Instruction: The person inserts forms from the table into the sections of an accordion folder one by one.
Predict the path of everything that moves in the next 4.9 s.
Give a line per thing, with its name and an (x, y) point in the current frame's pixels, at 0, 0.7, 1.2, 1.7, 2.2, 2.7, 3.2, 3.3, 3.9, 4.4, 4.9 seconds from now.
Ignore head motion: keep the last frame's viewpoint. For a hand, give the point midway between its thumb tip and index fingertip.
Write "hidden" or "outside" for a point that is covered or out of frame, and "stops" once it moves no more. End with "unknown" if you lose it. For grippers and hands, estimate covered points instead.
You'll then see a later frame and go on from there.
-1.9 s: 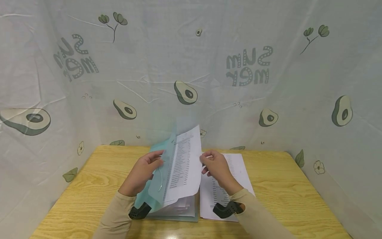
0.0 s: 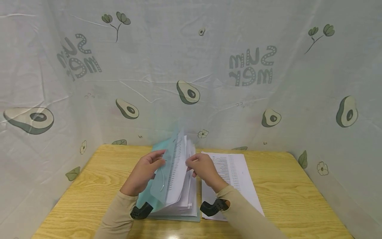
right hand: (190, 163) (193, 162) (227, 169) (239, 171) (244, 172) (249, 176) (253, 181) (253, 181) (253, 185) (252, 184) (251, 178)

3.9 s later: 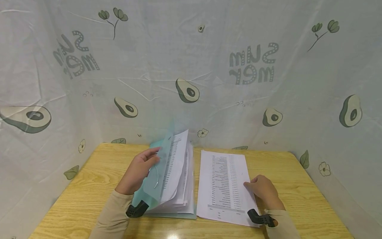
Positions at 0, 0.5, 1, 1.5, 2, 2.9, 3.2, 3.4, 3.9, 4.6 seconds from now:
printed paper form: (225, 186) (224, 186) (223, 182) (221, 181) (223, 180) (227, 170) (226, 168) (226, 166) (229, 161) (227, 161)
right hand: (253, 186) (252, 184) (251, 179) (249, 177) (248, 175) (251, 168) (252, 167) (251, 167) (256, 162) (254, 161)

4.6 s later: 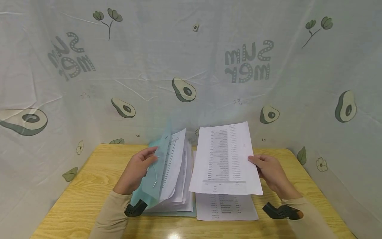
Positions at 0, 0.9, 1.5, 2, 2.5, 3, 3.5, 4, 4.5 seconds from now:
printed paper form: (224, 159) (204, 165) (199, 164) (196, 164) (188, 165) (183, 169) (182, 170) hidden hidden
right hand: (252, 158) (228, 160) (223, 157) (219, 158) (204, 162) (190, 165) (187, 166) (191, 173) (194, 172)

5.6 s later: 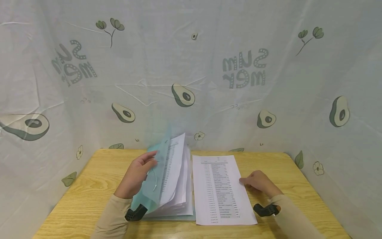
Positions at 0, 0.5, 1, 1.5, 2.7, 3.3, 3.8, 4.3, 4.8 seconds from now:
printed paper form: (221, 189) (220, 189) (222, 186) (219, 183) (224, 166) (218, 166) (217, 165) (214, 168) (214, 168)
right hand: (247, 183) (245, 185) (247, 180) (243, 177) (251, 164) (243, 164) (243, 164) (239, 166) (240, 167)

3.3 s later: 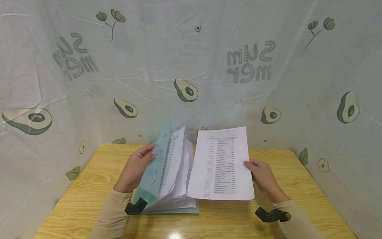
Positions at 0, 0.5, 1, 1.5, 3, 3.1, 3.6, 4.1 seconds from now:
printed paper form: (221, 164) (221, 163) (218, 166) (218, 166) (205, 172) (207, 169) (207, 166) (200, 168)
right hand: (247, 161) (246, 160) (242, 163) (243, 164) (226, 165) (228, 163) (229, 161) (218, 162)

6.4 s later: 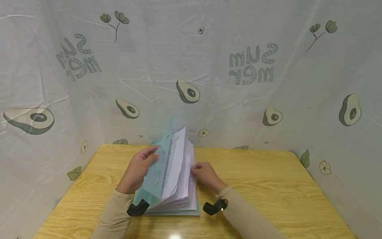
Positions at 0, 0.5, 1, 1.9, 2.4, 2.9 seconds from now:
light blue accordion folder: (159, 174) (159, 174) (160, 173) (165, 177) (170, 180) (173, 181)
left hand: (163, 151) (162, 151) (163, 151) (171, 155) (185, 165) (162, 171)
right hand: (196, 173) (206, 168) (221, 166) (226, 168) (224, 171) (206, 179)

